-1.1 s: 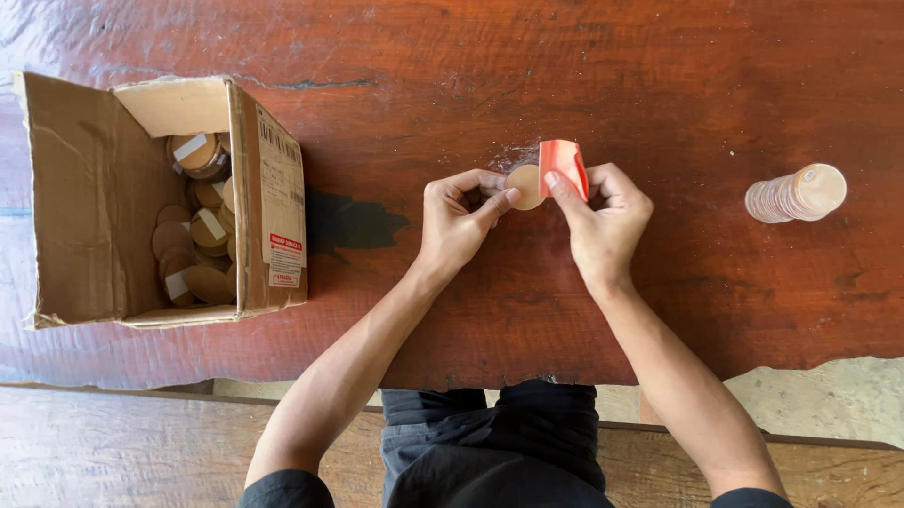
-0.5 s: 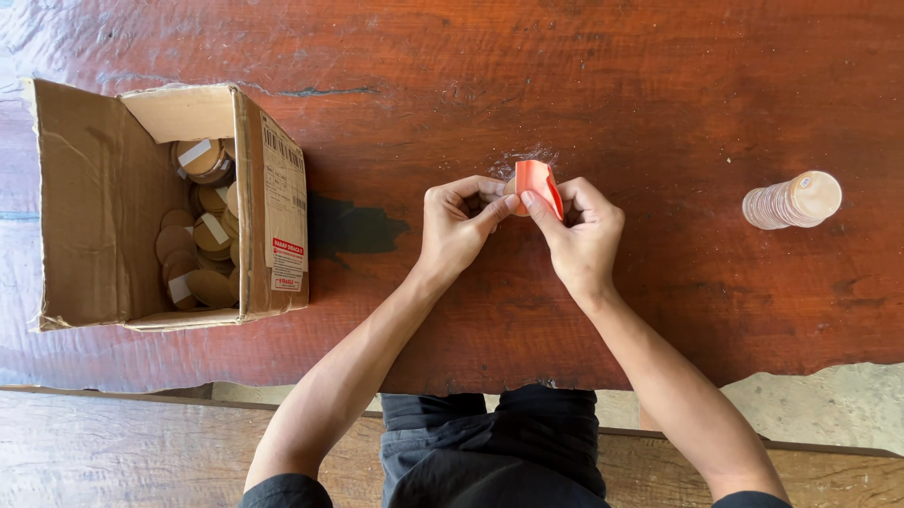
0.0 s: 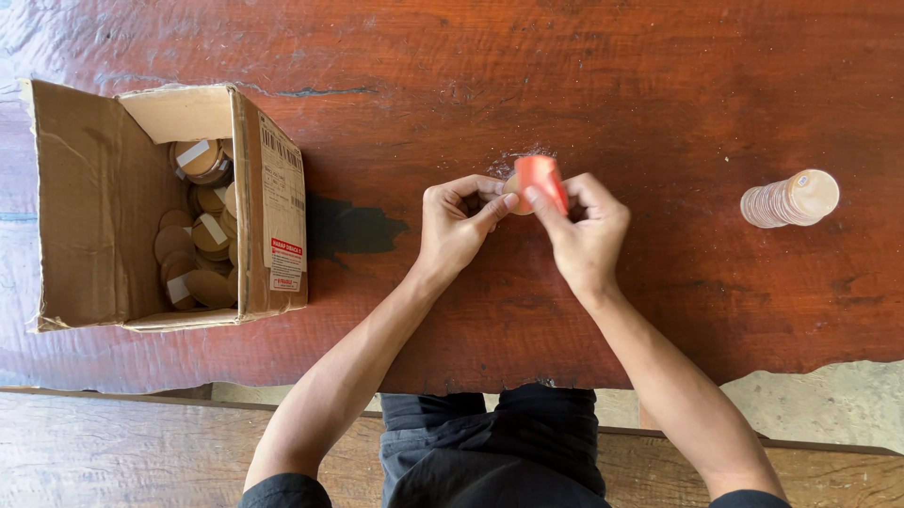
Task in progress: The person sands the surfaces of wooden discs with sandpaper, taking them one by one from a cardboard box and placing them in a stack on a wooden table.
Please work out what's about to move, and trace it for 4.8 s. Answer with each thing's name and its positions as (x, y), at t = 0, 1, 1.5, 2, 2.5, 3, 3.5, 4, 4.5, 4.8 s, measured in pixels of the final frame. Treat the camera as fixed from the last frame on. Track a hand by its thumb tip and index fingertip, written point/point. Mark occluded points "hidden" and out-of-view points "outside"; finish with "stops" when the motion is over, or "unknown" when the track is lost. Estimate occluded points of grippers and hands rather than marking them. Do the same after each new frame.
folded orange sandpaper: (541, 182) (561, 172) (540, 183) (538, 184) (557, 174) (567, 169) (546, 177) (537, 184) (561, 172) (546, 178)
right hand: (529, 186)/(548, 198) (550, 177)/(565, 196) (530, 185)/(548, 196) (524, 189)/(544, 201) (546, 178)/(563, 193) (557, 173)/(571, 194) (536, 182)/(553, 194) (525, 186)/(543, 194) (550, 175)/(568, 187) (536, 182)/(554, 190)

